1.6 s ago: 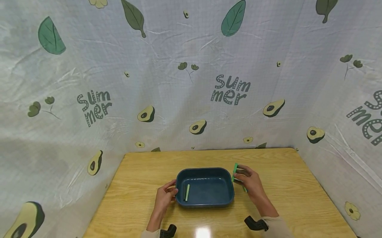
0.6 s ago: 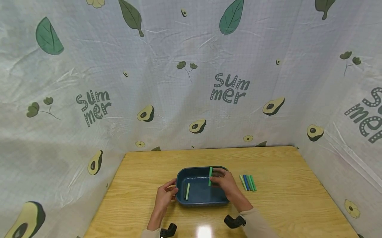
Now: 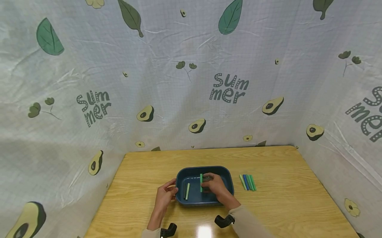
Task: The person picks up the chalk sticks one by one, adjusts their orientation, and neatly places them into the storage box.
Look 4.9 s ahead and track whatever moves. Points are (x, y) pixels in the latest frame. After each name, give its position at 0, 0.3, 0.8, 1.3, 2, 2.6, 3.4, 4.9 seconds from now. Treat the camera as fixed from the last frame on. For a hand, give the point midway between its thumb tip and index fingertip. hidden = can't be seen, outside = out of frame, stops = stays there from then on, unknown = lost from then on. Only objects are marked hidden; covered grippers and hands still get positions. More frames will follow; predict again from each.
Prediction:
green chalk stick: (201, 182) (198, 185) (194, 188) (190, 192) stops
right hand: (199, 180) (196, 183) (192, 186) (193, 186) (200, 175) (220, 168) (247, 171) (254, 178)

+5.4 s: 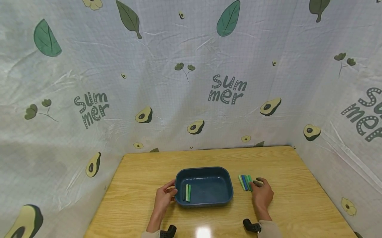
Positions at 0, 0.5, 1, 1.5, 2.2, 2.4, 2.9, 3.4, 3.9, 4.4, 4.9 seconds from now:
green chalk stick: (251, 182) (251, 182) (251, 182) (251, 181) (251, 181) (252, 180) (254, 178) (253, 177) (251, 174) (247, 172) (240, 170)
right hand: (251, 180) (251, 180) (251, 181) (251, 181) (251, 180) (252, 179) (255, 177) (253, 176) (251, 173) (246, 169) (240, 167)

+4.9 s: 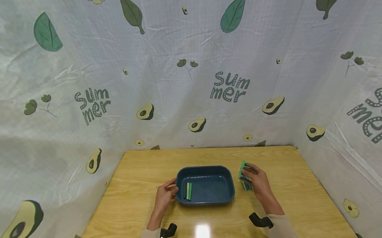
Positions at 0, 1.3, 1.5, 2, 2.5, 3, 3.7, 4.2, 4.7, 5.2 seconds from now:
green chalk stick: (242, 170) (214, 172) (209, 174) (202, 178) (197, 185) (197, 187) (193, 191) stops
right hand: (241, 166) (213, 169) (208, 171) (200, 176) (195, 182) (195, 185) (194, 184) (202, 178) (219, 171) (232, 169)

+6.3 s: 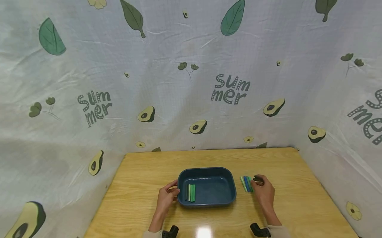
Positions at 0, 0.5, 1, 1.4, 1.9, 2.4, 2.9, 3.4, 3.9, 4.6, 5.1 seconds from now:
green chalk stick: (251, 184) (251, 184) (251, 184) (251, 183) (251, 184) (250, 183) (252, 183) (252, 180) (250, 178) (247, 172) (239, 170)
right hand: (251, 177) (252, 180) (251, 181) (251, 181) (251, 181) (250, 182) (251, 181) (251, 178) (250, 177) (246, 170) (238, 168)

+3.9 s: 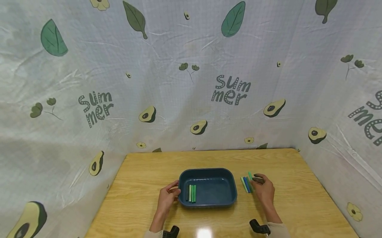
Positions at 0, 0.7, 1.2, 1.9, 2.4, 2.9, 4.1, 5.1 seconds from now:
green chalk stick: (251, 178) (248, 172) (240, 170) (222, 172) (214, 175) (207, 179) (202, 190) (198, 192)
right hand: (251, 178) (247, 170) (239, 168) (222, 168) (214, 171) (206, 176) (200, 187) (207, 176)

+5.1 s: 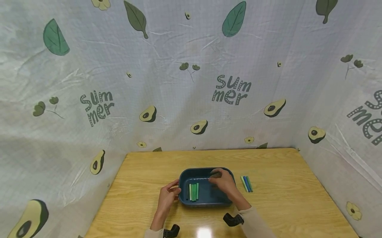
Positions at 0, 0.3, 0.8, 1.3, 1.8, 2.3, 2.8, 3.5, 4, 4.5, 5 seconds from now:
dark green chalk stick: (249, 184) (249, 184) (249, 184) (249, 184) (249, 184) (249, 184) (249, 184) (249, 184) (250, 183) (253, 180) (253, 174)
right hand: (207, 176) (214, 173) (228, 171) (243, 172) (249, 175) (248, 178) (247, 181) (247, 181) (249, 181) (252, 177) (252, 172)

